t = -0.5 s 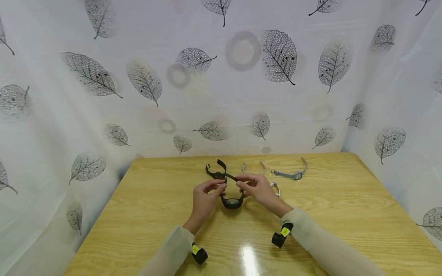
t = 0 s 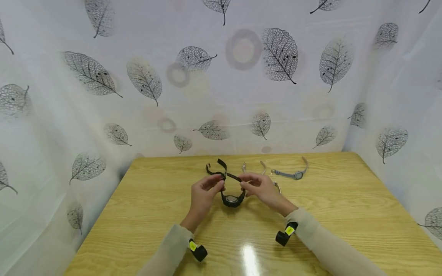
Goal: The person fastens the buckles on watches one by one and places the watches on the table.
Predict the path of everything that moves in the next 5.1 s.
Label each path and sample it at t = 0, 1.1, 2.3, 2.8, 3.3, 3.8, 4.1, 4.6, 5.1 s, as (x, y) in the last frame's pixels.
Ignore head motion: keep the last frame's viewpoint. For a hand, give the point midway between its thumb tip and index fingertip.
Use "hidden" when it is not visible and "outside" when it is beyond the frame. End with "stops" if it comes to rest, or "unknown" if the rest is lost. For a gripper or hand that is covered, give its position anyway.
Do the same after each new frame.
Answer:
left hand: (223, 179) (228, 183) (228, 185) stops
right hand: (239, 181) (239, 186) (236, 189) (235, 189) (236, 186) stops

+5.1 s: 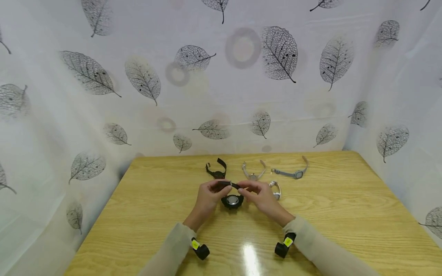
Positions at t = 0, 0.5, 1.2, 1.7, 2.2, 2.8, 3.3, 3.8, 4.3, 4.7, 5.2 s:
right hand: (238, 188) (236, 187) (232, 174) (223, 180) (224, 179) (233, 175) (241, 174) stops

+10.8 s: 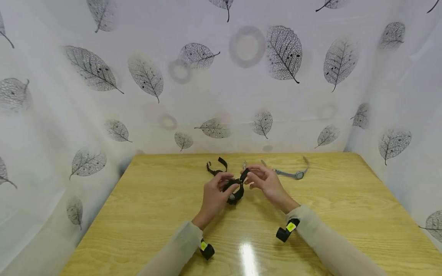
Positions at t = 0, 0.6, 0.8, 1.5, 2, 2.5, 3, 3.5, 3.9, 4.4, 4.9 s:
right hand: (246, 171) (241, 176) (242, 177) (241, 176) (241, 177) (241, 179) (241, 177) (239, 182) (239, 185) (239, 187) (243, 182)

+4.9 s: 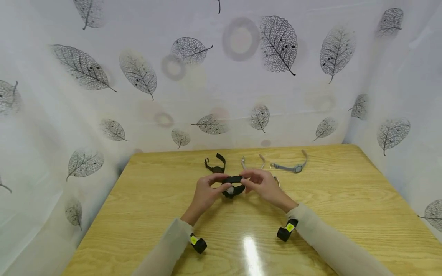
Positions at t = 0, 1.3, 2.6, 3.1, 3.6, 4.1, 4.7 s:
left hand: (230, 181) (230, 181) (226, 180) (221, 179) (220, 180) (220, 184) (220, 188)
right hand: (241, 178) (239, 181) (237, 173) (236, 173) (237, 177) (234, 183) (233, 186)

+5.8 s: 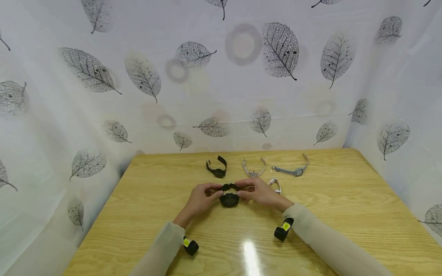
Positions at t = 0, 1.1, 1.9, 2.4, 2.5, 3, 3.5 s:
left hand: (223, 190) (230, 175) (265, 160) (281, 156) (285, 156) (289, 157) (286, 161)
right hand: (236, 188) (249, 175) (300, 162) (307, 156) (308, 156) (306, 153) (305, 155)

